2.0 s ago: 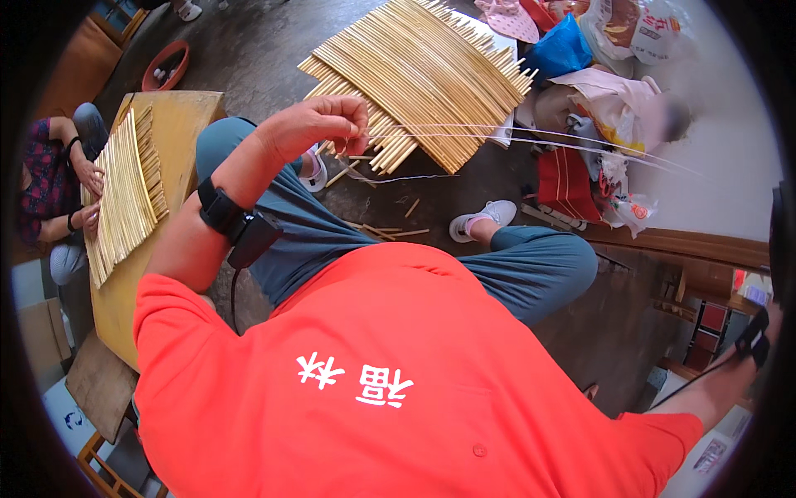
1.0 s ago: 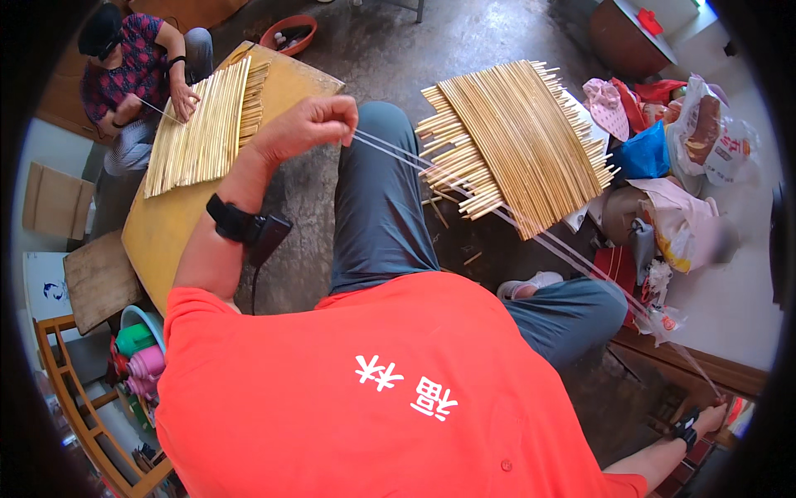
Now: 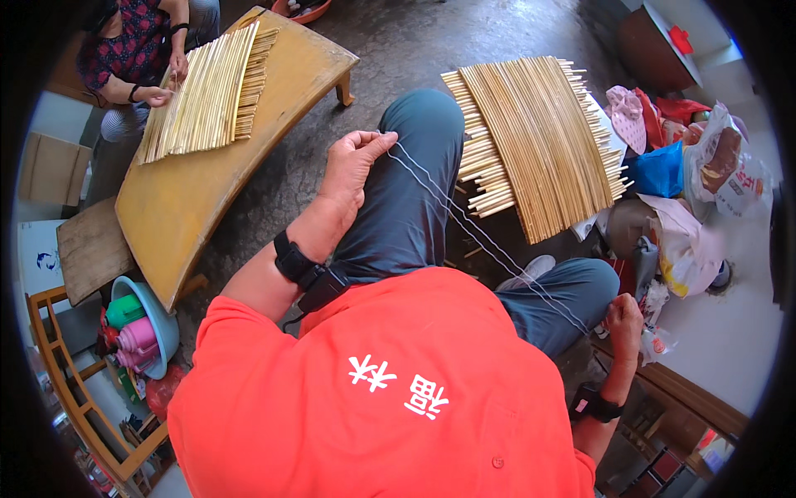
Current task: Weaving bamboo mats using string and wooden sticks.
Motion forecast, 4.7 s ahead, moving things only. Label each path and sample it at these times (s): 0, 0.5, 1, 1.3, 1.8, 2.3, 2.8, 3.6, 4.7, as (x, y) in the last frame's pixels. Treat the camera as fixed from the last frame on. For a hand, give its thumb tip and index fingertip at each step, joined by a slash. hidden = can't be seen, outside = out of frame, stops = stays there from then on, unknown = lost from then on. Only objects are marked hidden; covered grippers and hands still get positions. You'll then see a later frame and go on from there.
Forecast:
white string: (483, 239) (493, 239) (524, 262) (530, 268) (545, 262) (544, 266) (550, 280) (558, 284) (563, 284)
left hand: (392, 135)/(385, 138) (417, 126)/(414, 124) (522, 211)/(516, 205) (532, 217)/(529, 211) (554, 167)/(550, 169) (561, 176)/(560, 179) (566, 196)/(564, 199) (577, 189)/(576, 191) (577, 184)/(575, 189)
right hand: (612, 308)/(617, 305) (611, 303)/(622, 291) (529, 232)/(536, 221) (540, 216)/(538, 217) (572, 206)/(559, 195) (570, 212)/(564, 206) (585, 215)/(586, 220) (606, 211)/(586, 189) (606, 215)/(595, 209)

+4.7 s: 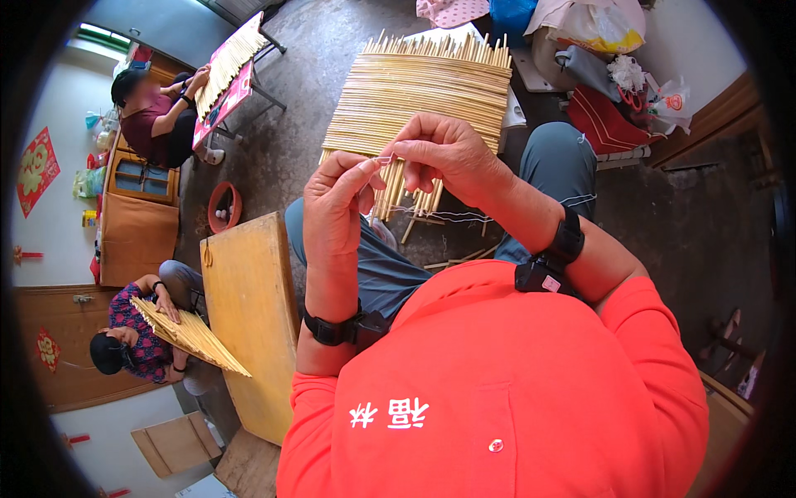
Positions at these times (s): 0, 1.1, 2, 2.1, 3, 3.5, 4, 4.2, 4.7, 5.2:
white string: (454, 217) (456, 226) (455, 231) (456, 233) (459, 236) (466, 218) (461, 219) (459, 224) stops
left hand: (364, 162)/(369, 165) (392, 171)/(395, 168) (395, 175)/(397, 174) (396, 175)/(398, 174) (411, 178)/(410, 176) (416, 185)/(415, 182) (409, 185)/(408, 180) (410, 187)/(411, 181) (407, 187)/(410, 182) (399, 190)/(403, 188)
right hand: (401, 146)/(398, 150) (407, 147)/(408, 138) (414, 172)/(413, 171) (415, 169)/(412, 168) (418, 174)/(427, 182) (420, 172)/(421, 180) (425, 200)/(429, 197) (425, 201)/(430, 197) (420, 201)/(422, 193) (418, 201)/(422, 194)

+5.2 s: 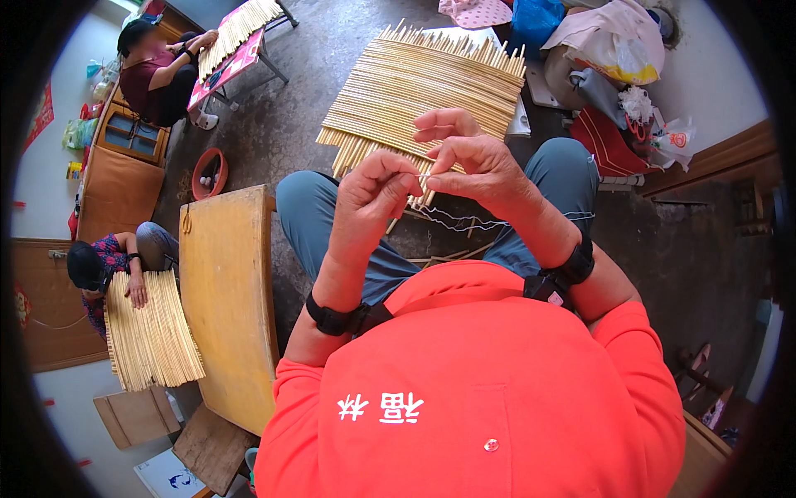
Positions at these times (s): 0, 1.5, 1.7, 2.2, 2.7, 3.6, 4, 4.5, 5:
white string: (463, 223) (459, 224) (459, 224) (462, 225) (454, 228) (444, 229) (446, 234) (445, 229) (356, 179)
left hand: (410, 176)/(415, 173) (411, 185)/(413, 184) (410, 188)/(412, 187) (391, 180)/(391, 158) (406, 182)/(409, 181) (403, 179)/(406, 179) (416, 189)/(416, 193) (377, 172)/(382, 173) (237, 169)/(242, 165)
right hand: (430, 189)/(433, 183) (446, 165)/(446, 161) (445, 163)/(448, 153) (439, 169)/(438, 148) (430, 170)/(426, 152) (416, 181)/(415, 174) (430, 191)/(435, 191) (427, 167)/(414, 143) (440, 186)/(440, 199)

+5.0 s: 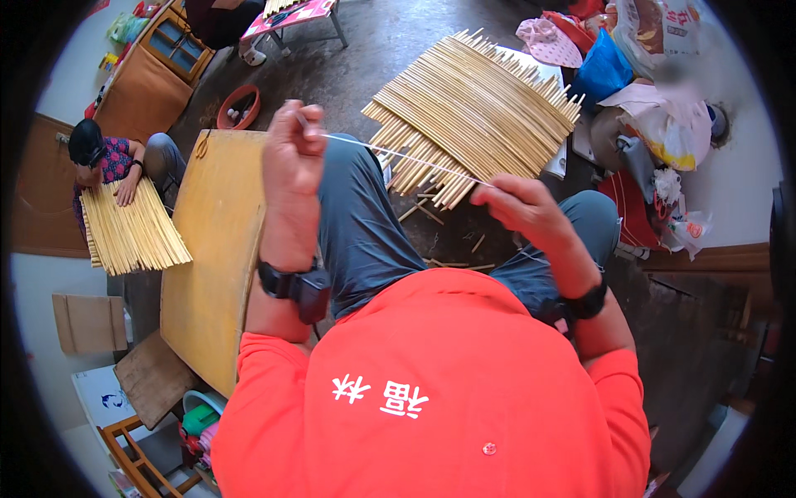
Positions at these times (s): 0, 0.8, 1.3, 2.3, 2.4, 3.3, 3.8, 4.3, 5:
white string: (410, 158) (471, 189) (476, 198) (475, 175) (474, 176) (495, 182) (504, 181) (533, 202) (628, 233)
left hand: (291, 105)/(297, 103) (188, 167)/(195, 170) (185, 179)/(191, 181) (210, 174)/(215, 176) (212, 175)/(217, 177) (219, 174)/(222, 177) (223, 157)/(227, 161) (245, 141)/(248, 145) (349, 114)/(346, 109)
right hand: (486, 194)/(480, 206) (696, 240)/(695, 246) (697, 236)/(696, 240) (729, 237)/(727, 238) (730, 240)/(728, 240) (734, 243)/(732, 242) (739, 260)/(734, 254) (752, 268)/(749, 269) (701, 185)/(702, 180)

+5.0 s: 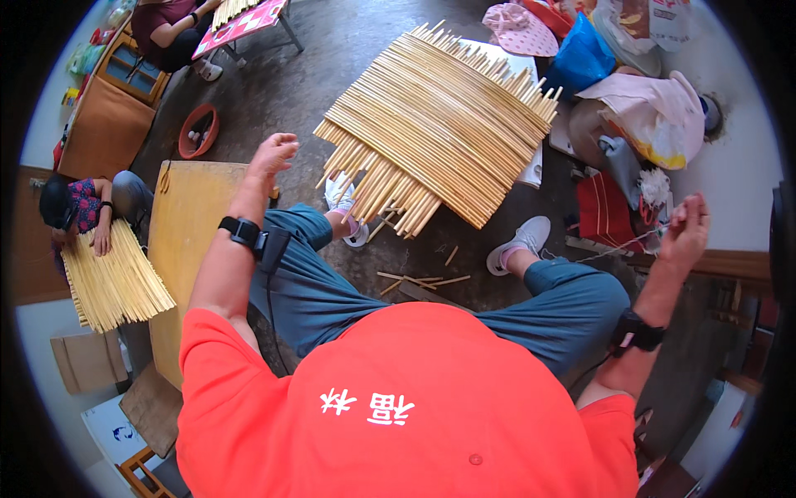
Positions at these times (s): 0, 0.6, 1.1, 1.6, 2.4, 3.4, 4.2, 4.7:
white string: (609, 251) (570, 217) (562, 207) (564, 214) (570, 207) (585, 222) stops
bamboo stick mat: (435, 128) (438, 133) (435, 137) (437, 140) (429, 147) (430, 135) stops
left hand: (297, 142)/(296, 135) (332, 124)/(316, 120) (328, 122)/(330, 128) (342, 130)/(340, 120) (298, 130)/(294, 136) (441, 236)/(435, 187) (438, 243)/(451, 199) (471, 207)/(468, 226)
right hand: (694, 202)/(695, 194) (642, 180)/(641, 172) (636, 175)/(634, 166) (635, 175)/(634, 167) (633, 166)/(633, 157) (634, 168)/(633, 161) (633, 174)/(632, 168) (632, 172)/(629, 166)

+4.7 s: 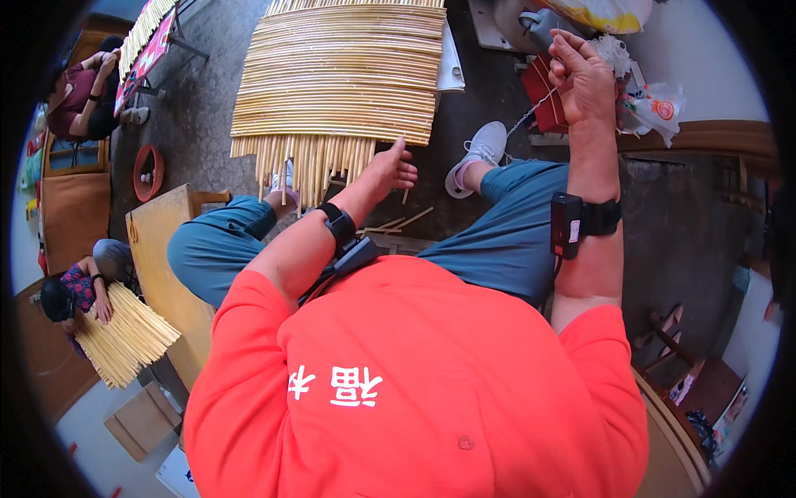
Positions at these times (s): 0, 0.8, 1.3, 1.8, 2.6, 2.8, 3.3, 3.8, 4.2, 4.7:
white string: (530, 112) (523, 111) (520, 113) (522, 112) (518, 112) (518, 113) (460, 158) (481, 168) (491, 162) (504, 159)
left hand: (402, 137)/(411, 157) (382, 135)/(402, 138) (396, 144)/(405, 156) (405, 182)/(395, 184) (357, 183)/(362, 169) (348, 168)/(354, 167) (329, 161)/(336, 161) (309, 174)/(335, 169) (364, 152)/(388, 161) (378, 139)/(391, 140)
right hand: (560, 36)/(556, 32) (557, 37)/(551, 29) (557, 37)/(551, 29) (555, 40)/(551, 33) (543, 38)/(539, 32) (540, 45)/(538, 43) (436, 109)/(443, 109) (406, 128)/(416, 132) (409, 136)/(416, 138) (442, 117)/(446, 121)

